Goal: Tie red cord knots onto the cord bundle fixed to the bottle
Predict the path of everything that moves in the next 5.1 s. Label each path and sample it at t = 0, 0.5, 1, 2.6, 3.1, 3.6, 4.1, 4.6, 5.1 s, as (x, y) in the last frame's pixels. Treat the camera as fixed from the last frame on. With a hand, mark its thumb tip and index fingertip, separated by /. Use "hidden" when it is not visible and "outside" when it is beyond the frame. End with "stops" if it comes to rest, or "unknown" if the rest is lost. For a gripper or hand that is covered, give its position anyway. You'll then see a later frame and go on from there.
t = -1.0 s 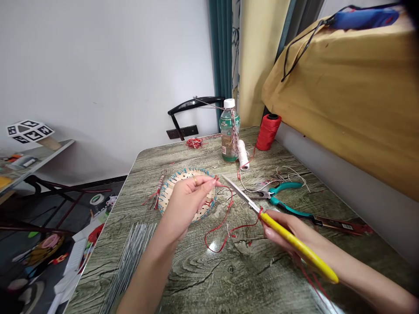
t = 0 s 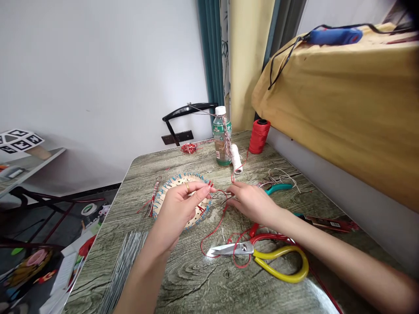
long red cord: (221, 214) (229, 194) (275, 140) (154, 171) (236, 142) (256, 23) (252, 36) (313, 146) (331, 236)
left hand: (210, 187)/(214, 191) (214, 191)/(218, 196) (255, 225)/(251, 218) unknown
right hand: (231, 201)/(231, 197) (228, 171)/(229, 176) (305, 99)/(307, 100) (228, 168)/(222, 182) (227, 77)/(211, 94) unknown

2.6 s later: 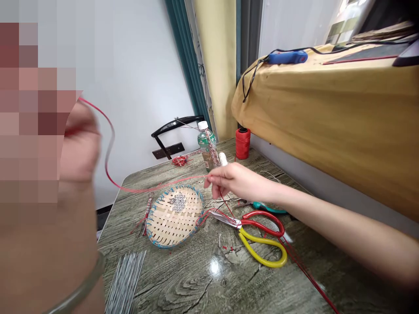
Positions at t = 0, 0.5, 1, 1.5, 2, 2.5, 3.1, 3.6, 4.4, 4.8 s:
long red cord: (141, 190) (212, 156) (206, 70) (198, 86) (276, 151) (295, 227) (223, 174) (232, 202) (210, 190) (209, 193)
right hand: (209, 178)/(207, 191) (194, 106)/(183, 120) outside (220, 79)/(200, 95) unknown

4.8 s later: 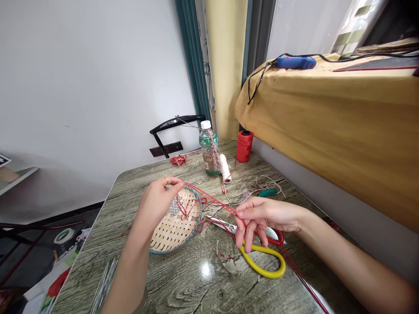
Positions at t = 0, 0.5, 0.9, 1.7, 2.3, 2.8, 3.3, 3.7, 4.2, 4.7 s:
long red cord: (209, 197) (231, 215) (227, 209) (230, 204) (237, 231) (249, 232) (252, 226) (254, 249) (255, 269) (235, 271)
left hand: (187, 181)/(185, 182) (230, 209)/(228, 221) (225, 206)/(223, 217) (220, 202)/(220, 212) (205, 205)/(206, 211) unknown
right hand: (237, 213)/(244, 231) (236, 213)/(234, 235) (235, 213)/(236, 226) (244, 185)/(235, 183) (303, 243)/(288, 262) (242, 195)/(242, 201) (245, 181)/(247, 192) (240, 200)/(244, 216) (239, 222)/(248, 247) (238, 208)/(226, 190)

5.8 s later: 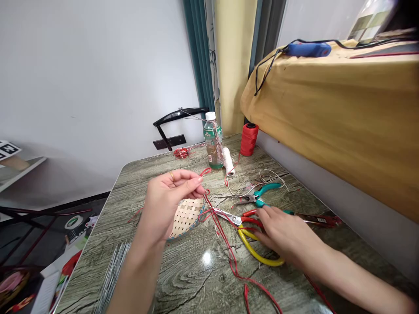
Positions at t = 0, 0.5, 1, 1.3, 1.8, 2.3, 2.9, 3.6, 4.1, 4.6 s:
scissors with red and yellow handles: (247, 227) (251, 216) (275, 213) (273, 220) (277, 219) (284, 203) (247, 213) (260, 201) (257, 213) (257, 213)
long red cord: (229, 249) (220, 246) (223, 241) (223, 242) (225, 244) (227, 244) (226, 247) (223, 243) (235, 227) (242, 208)
left hand: (204, 178)/(203, 180) (198, 175)/(197, 177) (217, 181)/(218, 185) (214, 178)/(216, 182) (227, 185)/(226, 188) (228, 187)/(226, 191) (210, 177)/(210, 179) (208, 178)/(208, 180) unknown
right hand: (260, 226)/(261, 221) (267, 227)/(264, 224) (270, 219)/(256, 221) (267, 228)/(251, 218) (273, 227)/(256, 228) (287, 195)/(281, 228) (250, 221)/(246, 218) (267, 201)/(267, 204) (245, 219)/(250, 216) (245, 208)/(249, 214)

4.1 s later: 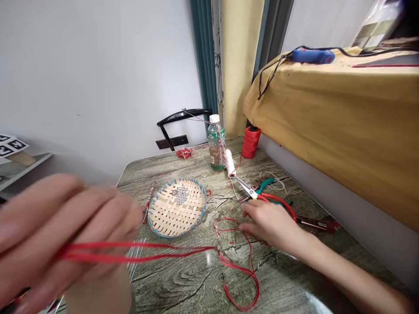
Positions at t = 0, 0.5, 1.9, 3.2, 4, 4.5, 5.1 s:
long red cord: (236, 229) (243, 210) (241, 190) (284, 208) (239, 182) (239, 166) (236, 159)
red cord length: hidden hidden (201, 264) (227, 260) stops
right hand: (246, 221)/(251, 219) (246, 210)/(250, 216) (246, 181)/(250, 190) (288, 198)/(291, 211) (248, 192)/(247, 203) (248, 181)/(240, 182) (241, 208)/(232, 213)

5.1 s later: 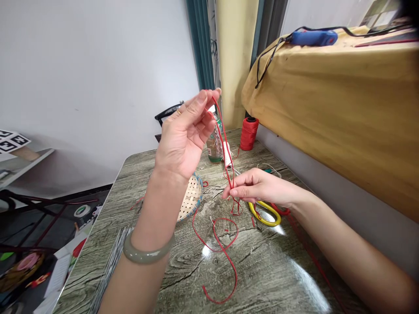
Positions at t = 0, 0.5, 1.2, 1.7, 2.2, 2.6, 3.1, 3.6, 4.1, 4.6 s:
long red cord: (224, 144) (206, 134) (206, 119) (219, 122) (220, 124) (222, 125) (223, 125) (221, 121) (212, 117) (200, 139)
left hand: (206, 95)/(211, 95) (183, 64)/(175, 57) (176, 34)/(182, 24) (202, 37)/(214, 29) (203, 37)/(214, 29) (207, 38)/(219, 26) (206, 44)/(218, 33) (196, 31)/(209, 15) (177, 15)/outside (201, 103)/(201, 99)
right hand: (231, 193)/(223, 200) (230, 195)/(223, 201) (221, 187)/(214, 178) (221, 189)/(219, 189) (220, 188)/(219, 189) (220, 189)/(221, 192) (219, 189)/(216, 183) (220, 188)/(222, 193) (221, 191)/(222, 194) (243, 167)/(231, 162)

